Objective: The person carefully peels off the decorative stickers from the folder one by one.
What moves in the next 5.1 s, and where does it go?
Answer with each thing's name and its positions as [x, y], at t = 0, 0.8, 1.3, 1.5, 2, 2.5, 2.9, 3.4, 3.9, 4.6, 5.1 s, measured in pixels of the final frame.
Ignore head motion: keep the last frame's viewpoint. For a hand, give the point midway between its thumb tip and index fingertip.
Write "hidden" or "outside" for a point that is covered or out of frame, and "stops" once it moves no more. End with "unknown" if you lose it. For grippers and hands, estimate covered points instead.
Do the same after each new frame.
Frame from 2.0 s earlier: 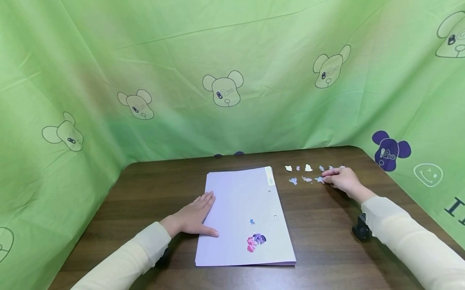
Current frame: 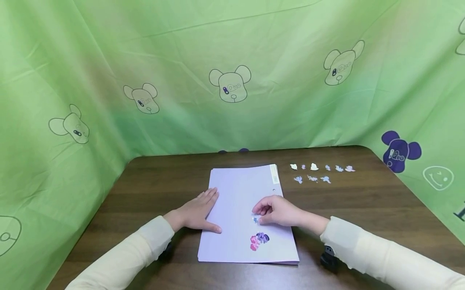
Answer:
small blue sticker: [256, 220] [256, 221] [257, 222] [257, 221] [257, 222] [256, 221] [255, 213] [262, 201] [283, 191] [313, 181] [335, 180]
right hand: [268, 218] [268, 223] [268, 223] [268, 223] [269, 224] [268, 221] [268, 213] [274, 203] [295, 191] [325, 181] [346, 177]

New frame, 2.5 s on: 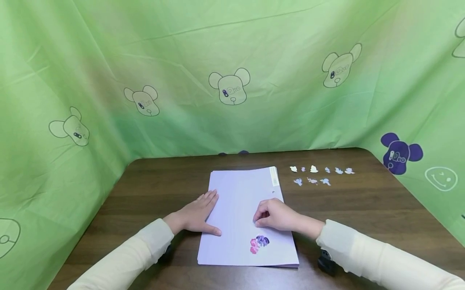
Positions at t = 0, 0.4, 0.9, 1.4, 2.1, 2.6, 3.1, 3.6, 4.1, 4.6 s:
small blue sticker: [256, 223] [255, 215] [261, 203] [282, 192] [313, 183] [335, 181] stops
right hand: [267, 223] [268, 215] [274, 204] [294, 193] [325, 183] [346, 179] [349, 179] stops

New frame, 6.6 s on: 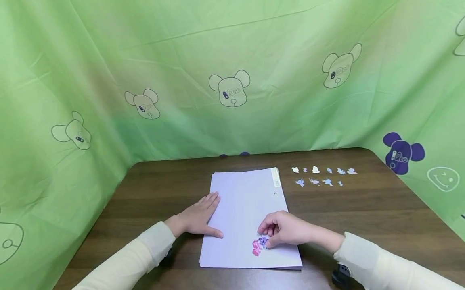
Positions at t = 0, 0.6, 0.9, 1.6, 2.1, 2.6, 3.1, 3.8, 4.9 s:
pink and purple pony sticker: [261, 245] [261, 246] [261, 246] [261, 246] [259, 244] [258, 228] [267, 212] [285, 199] [330, 182]
right hand: [275, 241] [276, 244] [277, 246] [277, 246] [275, 244] [276, 231] [283, 216] [302, 199] [345, 182]

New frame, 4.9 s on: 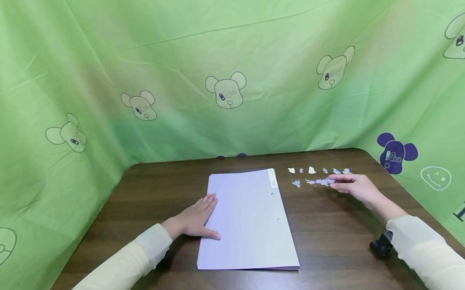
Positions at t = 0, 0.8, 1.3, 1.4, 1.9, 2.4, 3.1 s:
pink and purple pony sticker: [326, 182] [349, 181] [352, 184] stops
right hand: [340, 182] [361, 178] [366, 181] [366, 181] [366, 183] [367, 181] [370, 180]

